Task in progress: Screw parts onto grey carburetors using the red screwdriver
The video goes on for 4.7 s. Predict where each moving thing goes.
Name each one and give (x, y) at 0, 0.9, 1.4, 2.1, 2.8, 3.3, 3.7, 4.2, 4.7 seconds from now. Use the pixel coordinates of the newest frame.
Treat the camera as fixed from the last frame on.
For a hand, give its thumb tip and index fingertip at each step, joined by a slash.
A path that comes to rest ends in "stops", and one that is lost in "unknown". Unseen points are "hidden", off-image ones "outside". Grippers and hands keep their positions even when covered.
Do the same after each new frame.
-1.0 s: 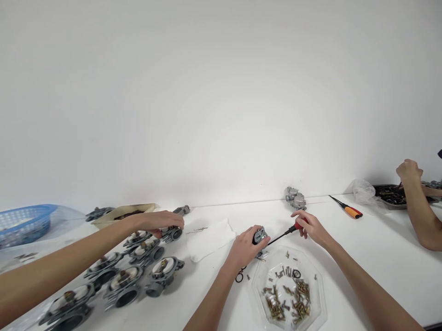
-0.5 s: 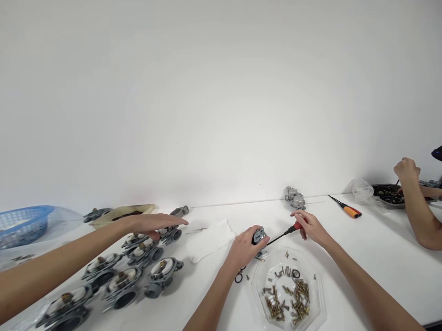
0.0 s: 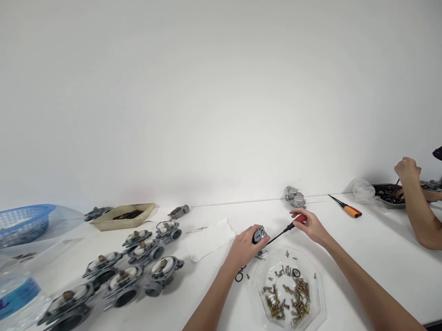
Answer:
red-handled screwdriver: (289, 227) (290, 231) (290, 227) (309, 207) (290, 226) stops
left hand: (267, 235)/(264, 229) (267, 235)/(264, 230) (267, 235)/(264, 229) (260, 224)/(261, 227) (270, 233)/(267, 224) (270, 230)/(268, 224) stops
right hand: (292, 221)/(290, 215) (295, 215)/(292, 217) (292, 217)/(293, 216) (310, 205)/(304, 206) (276, 235)/(276, 237) (280, 233)/(277, 235) (279, 231)/(278, 232) (280, 231)/(277, 232) (283, 247)/(282, 249)

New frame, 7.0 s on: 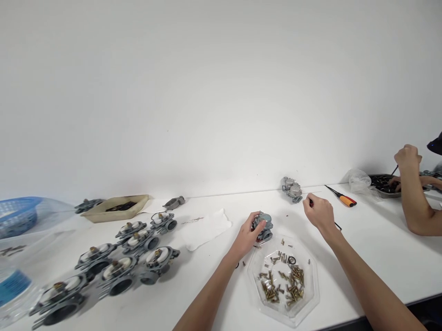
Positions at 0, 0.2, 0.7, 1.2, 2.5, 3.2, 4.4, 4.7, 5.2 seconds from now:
red-handled screwdriver: (321, 211) (314, 200) (308, 202) (300, 200) (293, 204) stops
right hand: (308, 201)/(308, 207) (312, 198)/(307, 200) (309, 198)/(311, 184) (305, 191)/(310, 189) (297, 195)/(302, 194) stops

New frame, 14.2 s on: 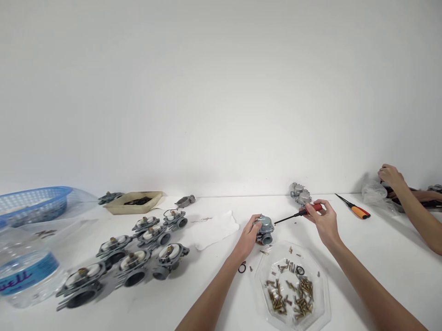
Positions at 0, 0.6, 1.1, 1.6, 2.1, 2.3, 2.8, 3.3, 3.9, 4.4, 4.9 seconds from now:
red-handled screwdriver: (302, 212) (300, 214) (300, 214) (299, 215) (299, 215) (299, 216) (297, 217) (304, 210) (304, 222) stops
left hand: (262, 219)/(263, 218) (261, 221)/(264, 218) (261, 221)/(263, 218) (261, 220)/(264, 218) (262, 221)/(264, 218) (262, 221)/(264, 219) (262, 221)/(264, 219) (262, 221)/(264, 219) (255, 211)/(257, 210) unknown

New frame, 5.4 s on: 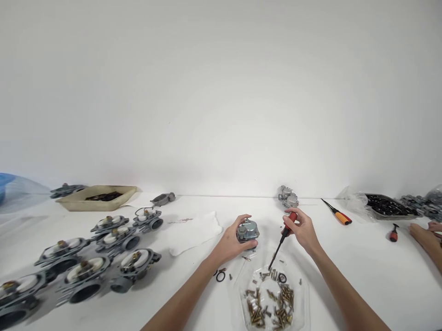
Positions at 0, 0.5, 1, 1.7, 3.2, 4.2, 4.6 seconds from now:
grey carburetor: (247, 233) (249, 237) (250, 236) (246, 236) (252, 236) (259, 239) (258, 234)
red-handled screwdriver: (285, 234) (285, 238) (291, 220) (292, 221) hidden (283, 239) (283, 239)
left hand: (256, 242)/(252, 218) (256, 250)/(253, 222) (256, 251)/(255, 221) (253, 249)/(251, 215) (258, 242)/(255, 223) (260, 258)/(259, 211) (268, 257)/(258, 212)
right hand: (284, 216)/(285, 213) (283, 220)/(284, 216) (296, 207)/(299, 208) (295, 212)/(301, 203) (258, 262)/(267, 226) (262, 252)/(267, 227) (265, 246)/(269, 222)

